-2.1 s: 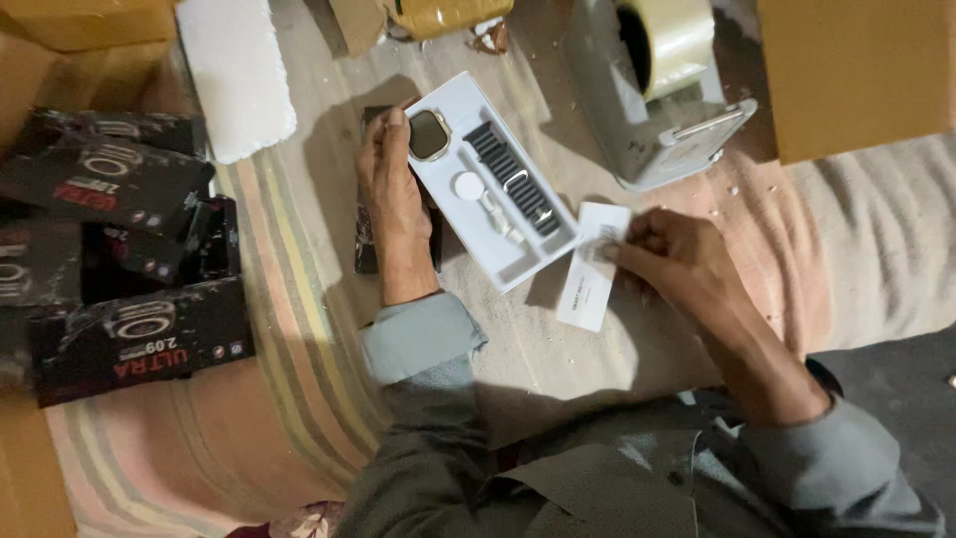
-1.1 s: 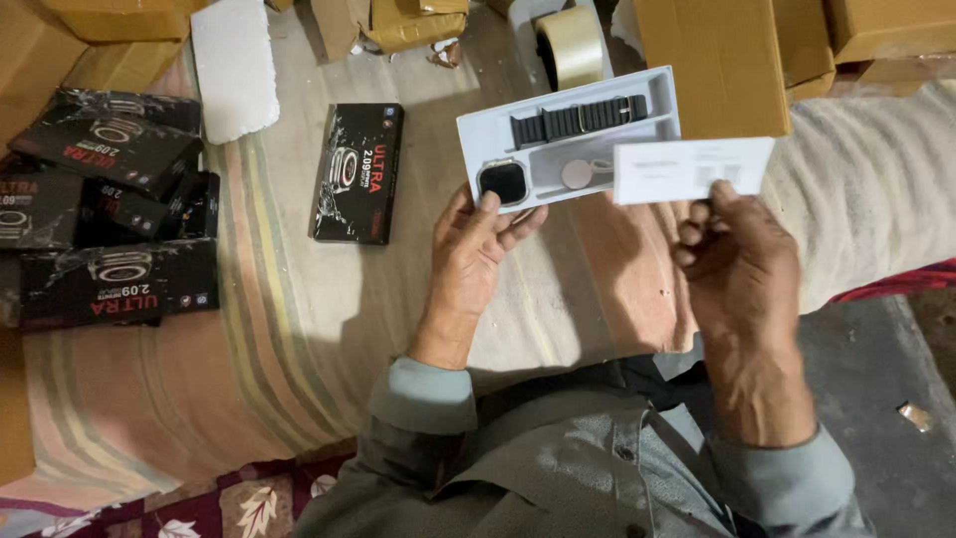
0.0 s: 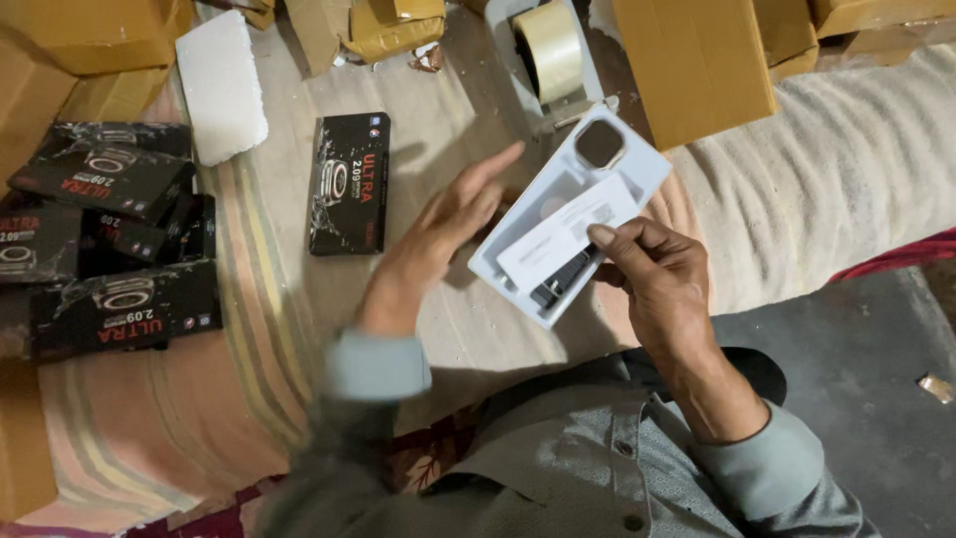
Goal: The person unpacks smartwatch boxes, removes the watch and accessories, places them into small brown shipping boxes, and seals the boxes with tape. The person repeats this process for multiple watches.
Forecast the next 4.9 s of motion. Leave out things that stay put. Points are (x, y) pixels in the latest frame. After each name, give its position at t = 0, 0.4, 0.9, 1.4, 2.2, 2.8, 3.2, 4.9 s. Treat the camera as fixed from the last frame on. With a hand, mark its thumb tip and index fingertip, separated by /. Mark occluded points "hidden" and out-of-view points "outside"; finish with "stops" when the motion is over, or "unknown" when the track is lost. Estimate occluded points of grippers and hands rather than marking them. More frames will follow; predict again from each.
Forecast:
white tray with smartwatch and accessories: (571, 215) (587, 194) (584, 199) (601, 217) (602, 224) (611, 241) (609, 243) hidden
black Ultra smartwatch box lid: (348, 184) (348, 184) (348, 184) (348, 184) (542, 196) (594, 207) (602, 206) (470, 205)
left hand: (487, 195)/(510, 149) (497, 230)/(506, 198) (498, 227)/(509, 198) (449, 210)/(479, 183) (527, 238)/(535, 158) (580, 247)/(580, 156) (577, 248)/(582, 151) (455, 196)/(442, 180)
right hand: (605, 233)/(597, 244) (598, 207)/(600, 221) (603, 207)/(610, 198) (612, 229)/(601, 219) (616, 248)/(604, 225) (613, 251)/(600, 229) (618, 249)/(600, 230) (668, 48)/outside

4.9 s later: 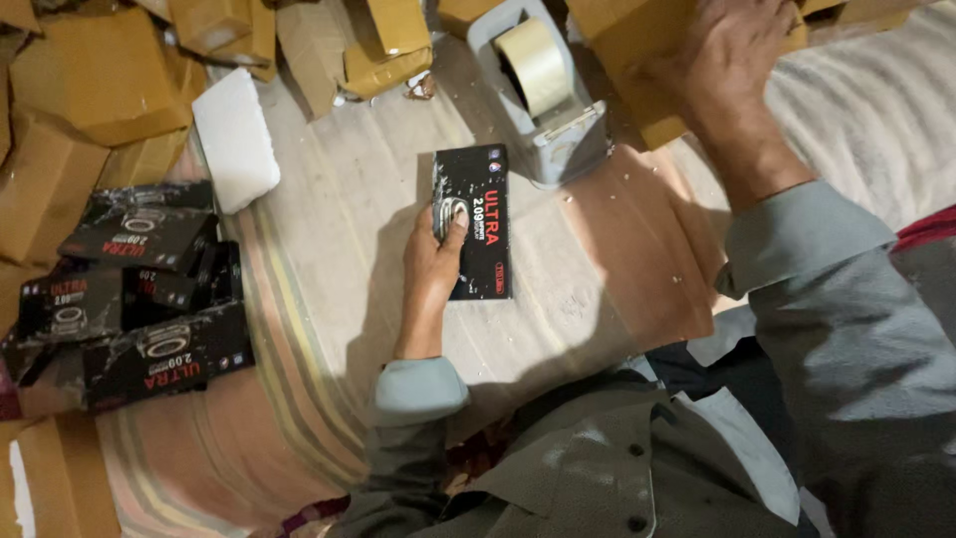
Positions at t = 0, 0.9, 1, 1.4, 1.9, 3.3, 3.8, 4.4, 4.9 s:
black Ultra smartwatch box lid: (474, 221) (487, 188) (487, 188) (487, 188) (487, 188) (492, 217) (636, 149) (587, 157) (511, 176)
small brown shipping box: (657, 52) (535, 266) (537, 265) (552, 289) (573, 297) (366, 276) (465, 271) (462, 279) (469, 258)
left hand: (461, 214)/(448, 202) (505, 256)/(453, 194) (502, 262)/(439, 205) (495, 258)/(517, 217) (556, 285)/(555, 286) (325, 272)/(322, 234) (470, 209)/(457, 198) (462, 201)/(468, 184) (397, 177)/(434, 171)
right hand: (646, 50)/outside (571, 187)/(581, 190) (573, 170)/(586, 194) (590, 160)/(586, 201) (598, 186)/(584, 184) (516, 226)/(530, 210) (614, 202)/(611, 183) (587, 206)/(597, 161) (523, 234)/(566, 126)

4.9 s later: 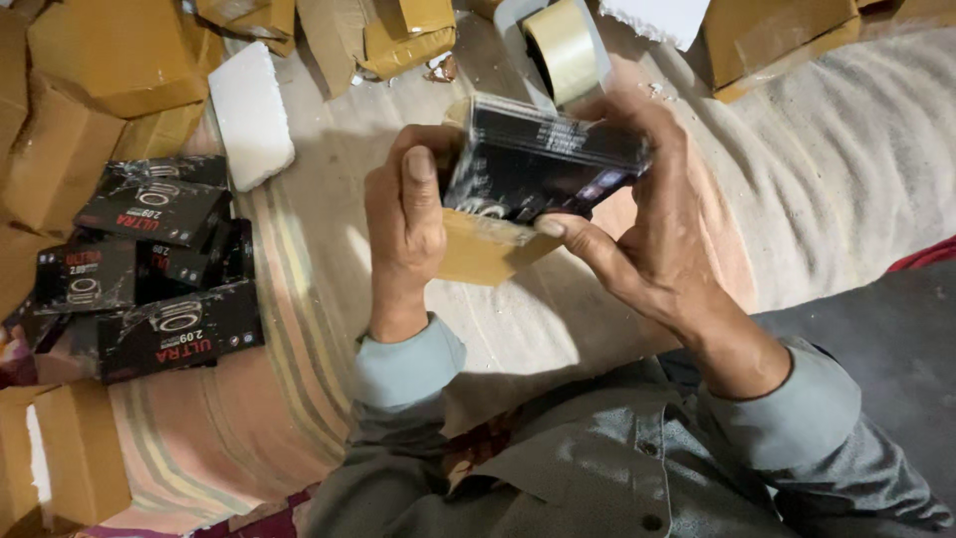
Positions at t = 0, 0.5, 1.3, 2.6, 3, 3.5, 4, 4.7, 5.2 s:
black Ultra smartwatch box lid: (541, 164) (505, 168) (435, 168) hidden hidden hidden hidden hidden hidden
small brown shipping box: (487, 244) (490, 213) (446, 211) (470, 184) (469, 175) (451, 200) stops
strip of clear tape: hidden hidden hidden hidden hidden hidden (597, 94) (607, 144) (612, 170)
left hand: (418, 155)/(457, 149) (457, 192)/(436, 151) (382, 173)/(400, 164) (535, 204)/(442, 144) (526, 195)/(452, 143) (554, 205)/(524, 150) (582, 169)/(526, 137) (578, 173)/(524, 146) (582, 172)/(525, 148)
right hand: (546, 224)/(604, 110) (541, 202)/(566, 164) (492, 197)/(502, 163) (535, 191)/(500, 154) (526, 221)/(497, 170) (643, 102)/(651, 90) (591, 70)/(613, 78) (617, 136)/(630, 160) (614, 165)/(613, 179)

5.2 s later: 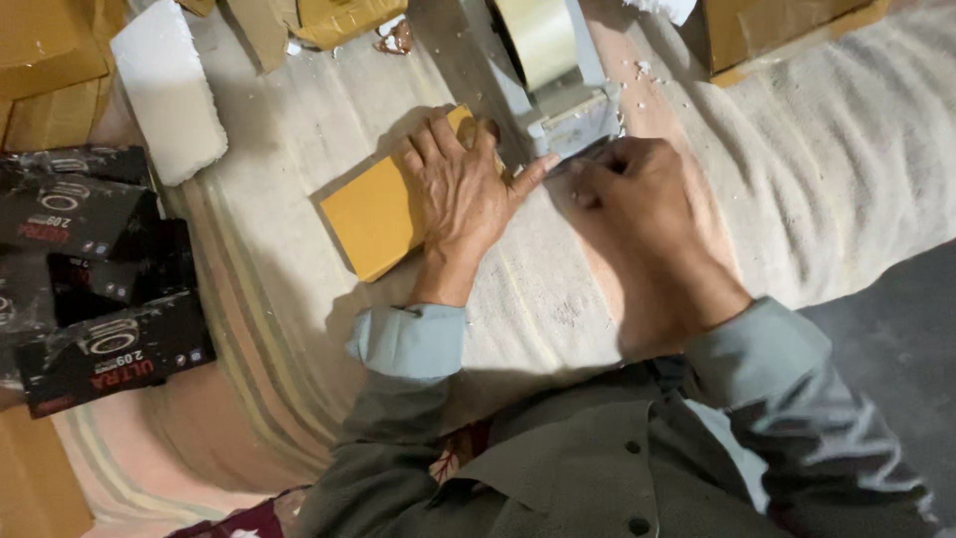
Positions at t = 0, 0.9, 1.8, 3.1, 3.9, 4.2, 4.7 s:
small brown shipping box: (406, 197) (391, 215) (394, 209) (411, 208) (428, 231) (416, 205) (409, 218)
strip of clear tape: (580, 167) (448, 215) (460, 201) (420, 175) (419, 149) (412, 168) (409, 190)
left hand: (546, 166)/(480, 134) (498, 235)/(397, 175) (496, 241)/(406, 162) (496, 202)/(324, 193) (430, 207)/(356, 144) (432, 195)/(354, 166) (378, 197)/(350, 202)
right hand: (582, 162)/(581, 177) (434, 200)/(462, 205) (460, 176)/(485, 179) (459, 240)/(479, 176) (466, 185)/(465, 147) (411, 182)/(436, 124) (405, 201)/(441, 169)

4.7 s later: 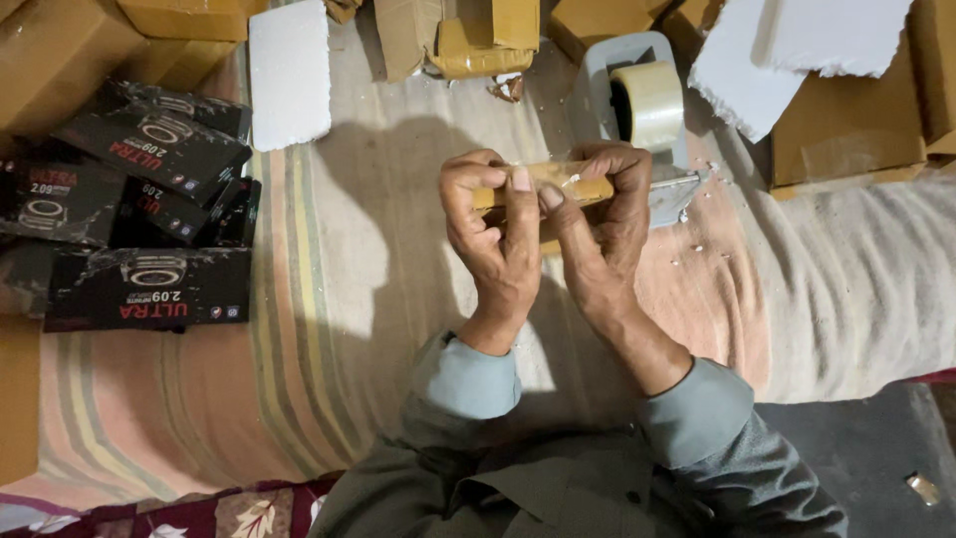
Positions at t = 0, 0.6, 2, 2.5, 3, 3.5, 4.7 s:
small brown shipping box: (544, 202) (522, 222) (475, 242) (497, 196) (490, 196) (494, 196) (496, 182)
strip of clear tape: (553, 178) (522, 217) hidden hidden hidden hidden hidden
left hand: (523, 177)/(496, 176) (485, 199)/(493, 189) (427, 187)/(393, 176) (455, 157)/(424, 148) (474, 163)/(432, 159) (475, 161)/(435, 156) (481, 179)/(462, 137)
right hand: (545, 186)/(586, 168) (548, 209)/(548, 189) (477, 183)/(501, 190) (469, 169)/(506, 138) (500, 166)/(522, 153) (518, 167)/(527, 144) (493, 203)/(527, 129)

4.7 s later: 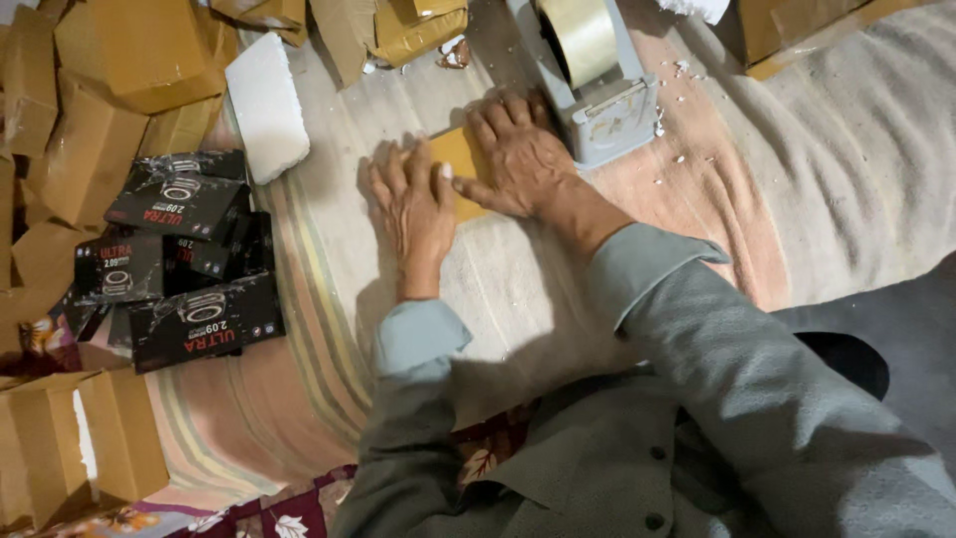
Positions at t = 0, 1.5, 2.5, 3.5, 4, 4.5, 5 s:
small brown shipping box: (460, 170) (457, 178) (458, 180) (484, 190) (469, 188) (474, 187) (469, 195)
left hand: (446, 171)/(420, 137) (476, 231)/(437, 169) (436, 157)/(402, 150) (463, 174)/(448, 150) (484, 240)/(441, 167) (455, 169)/(437, 159) (436, 174)/(420, 162)
right hand: (458, 190)/(475, 111) (493, 218)/(482, 153) (456, 150)/(486, 117) (468, 167)/(487, 145) (488, 233)/(484, 150) (492, 164)/(492, 137) (493, 162)/(491, 137)

